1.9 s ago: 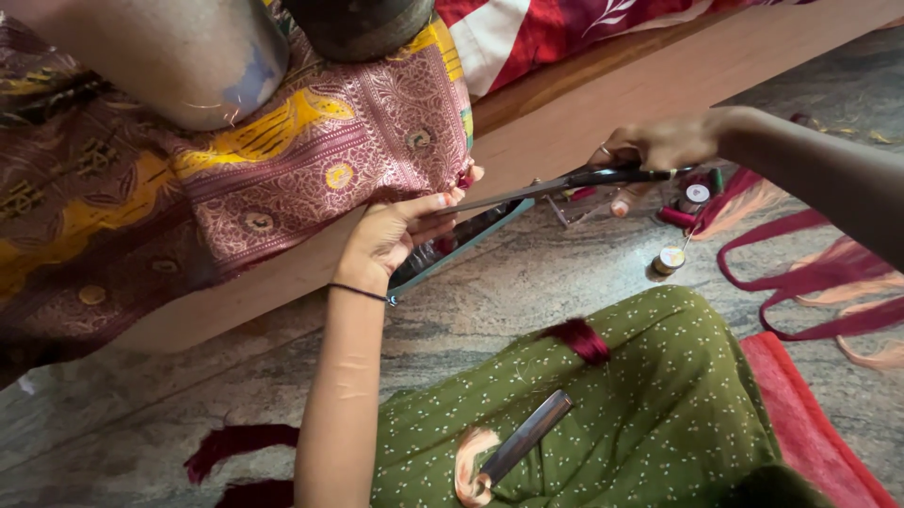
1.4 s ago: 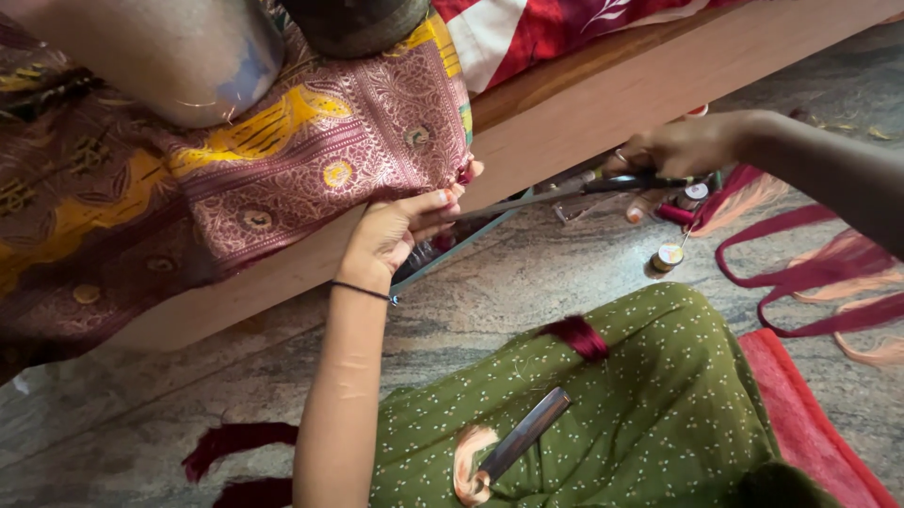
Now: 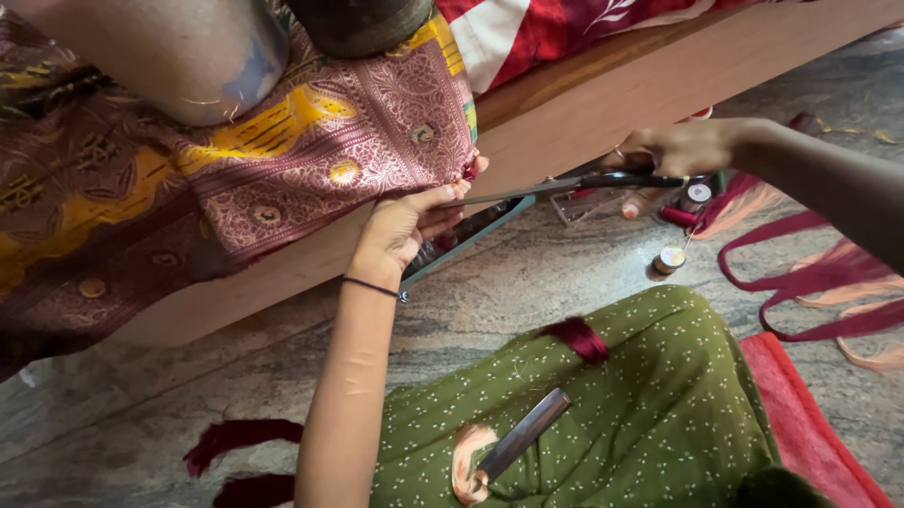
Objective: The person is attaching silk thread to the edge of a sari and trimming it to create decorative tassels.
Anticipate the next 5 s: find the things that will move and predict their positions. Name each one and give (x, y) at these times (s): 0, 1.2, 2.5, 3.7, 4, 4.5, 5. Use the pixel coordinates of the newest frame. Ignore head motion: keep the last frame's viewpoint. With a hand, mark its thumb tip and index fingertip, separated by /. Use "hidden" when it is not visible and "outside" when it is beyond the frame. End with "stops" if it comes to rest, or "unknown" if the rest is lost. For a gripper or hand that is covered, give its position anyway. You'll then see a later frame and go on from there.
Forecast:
black-handled scissors: (572, 183) (619, 214) (612, 481) (612, 481) (612, 481) (612, 481) (585, 505)
maroon and yellow sari: (258, 172) (255, 166) (241, 182) (248, 192) (259, 174) (273, 179) (258, 185)
left hand: (452, 193)/(457, 186) (454, 208)/(439, 197) (439, 204)/(445, 203) (463, 182)/(465, 180) (439, 220)/(426, 212) (441, 213)/(439, 215) (444, 210)/(456, 203)
right hand: (632, 215)/(622, 186) (640, 249)/(634, 227) (537, 349)/(538, 327) (461, 210)/(443, 206) (457, 214)/(448, 215) (478, 267)/(480, 278) outside/(652, 504)

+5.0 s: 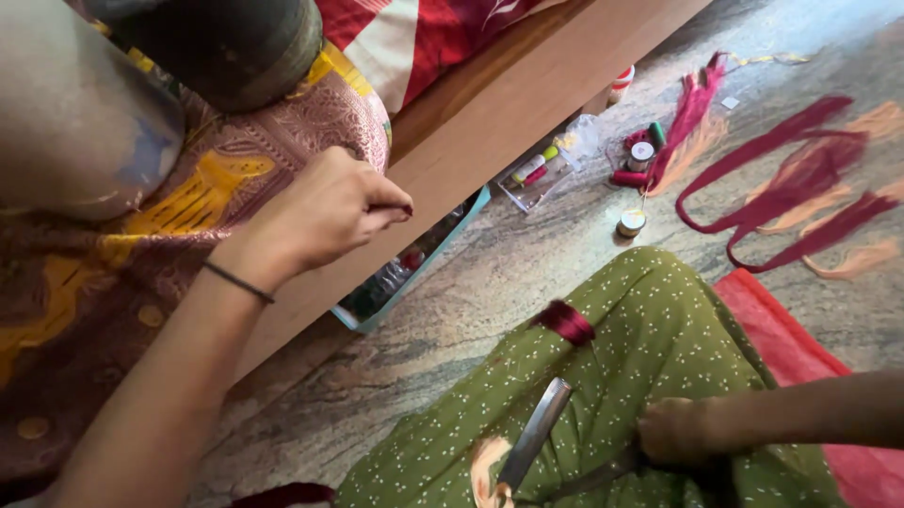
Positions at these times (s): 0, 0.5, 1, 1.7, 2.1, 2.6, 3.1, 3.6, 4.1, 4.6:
black-handled scissors: (610, 470) (586, 344) (495, 229) (471, 214) (473, 212) (481, 210) stops
maroon and yellow sari: (184, 240) (143, 269) (112, 285) (123, 277) stops
left hand: (392, 218)/(402, 207) (360, 186)/(374, 186) (341, 178)/(354, 172) (344, 189)/(360, 182) (344, 190)/(359, 186) (340, 189)/(352, 188) (345, 189)/(358, 188) stops
right hand: (670, 457)/(673, 449) (618, 390)/(625, 365) (533, 298)/(560, 259) (523, 278)/(552, 239) (525, 273)/(553, 239) (533, 270)/(554, 240) (532, 275)/(551, 237) (533, 264)/(555, 234) stops

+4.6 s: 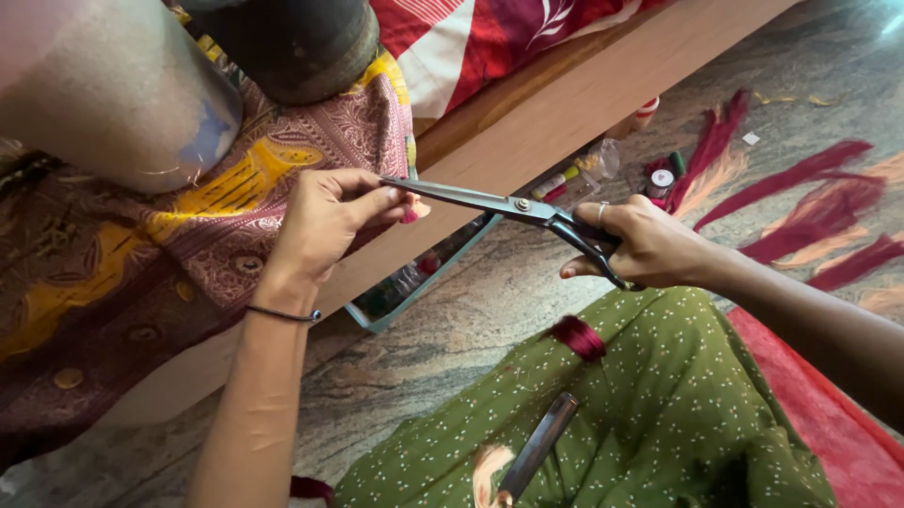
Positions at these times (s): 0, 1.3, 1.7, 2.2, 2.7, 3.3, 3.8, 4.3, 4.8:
black-handled scissors: (525, 210) (527, 209) (529, 213) (545, 214) (648, 398) (664, 489) (665, 461) stops
maroon and yellow sari: (186, 254) (187, 252) (193, 257) (206, 251) (247, 222) (255, 223) (224, 244) (234, 225) (251, 220)
left hand: (396, 192)/(406, 192) (394, 194)/(405, 196) (396, 196)/(406, 196) (429, 236)/(434, 217) (402, 202)/(411, 200) (412, 209)/(421, 203) (421, 219)/(436, 214) (400, 228)/(388, 218) (436, 205)/(431, 193)
right hand: (566, 276)/(589, 246) (567, 272)/(588, 245) (571, 282)/(587, 247) (575, 279)/(597, 252) (666, 436)/(680, 399) (700, 496)/(673, 490) (600, 399)/(588, 381) (470, 178)/(452, 167) (462, 181)/(452, 156)

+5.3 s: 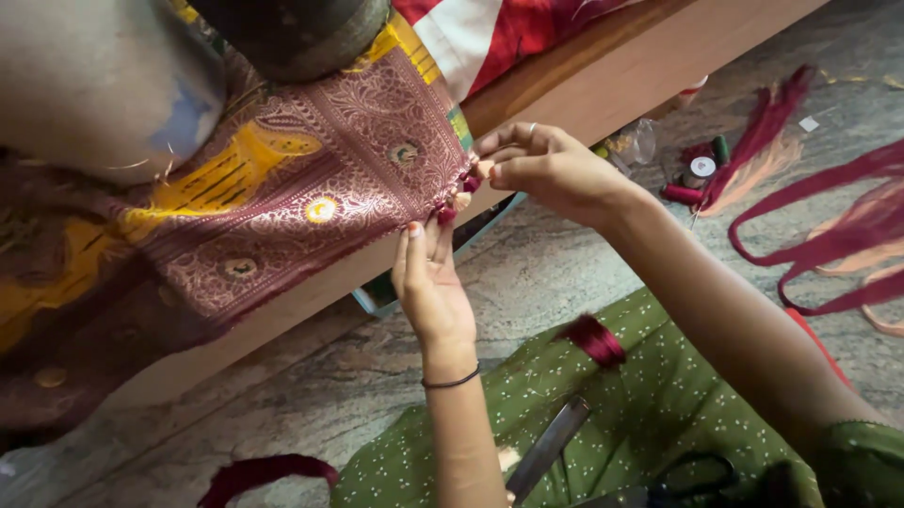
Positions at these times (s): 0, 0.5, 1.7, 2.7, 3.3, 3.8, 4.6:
maroon and yellow sari: (237, 226) (229, 227) (173, 240) stops
dark comb: (548, 447) (548, 447) (548, 447) (548, 447) (548, 447) (523, 480) (571, 403)
short peach silk thread bundle: (507, 463) (507, 463) (507, 463) (507, 463) (481, 490) (495, 497) hidden
left hand: (408, 226)/(422, 203) (441, 221)/(445, 214) (462, 274)/(463, 275) outside outside outside outside
right hand: (491, 174)/(480, 152) (458, 196)/(451, 172) (644, 397)/(652, 396) outside outside (537, 480)/(510, 459) (582, 434)/(591, 417)

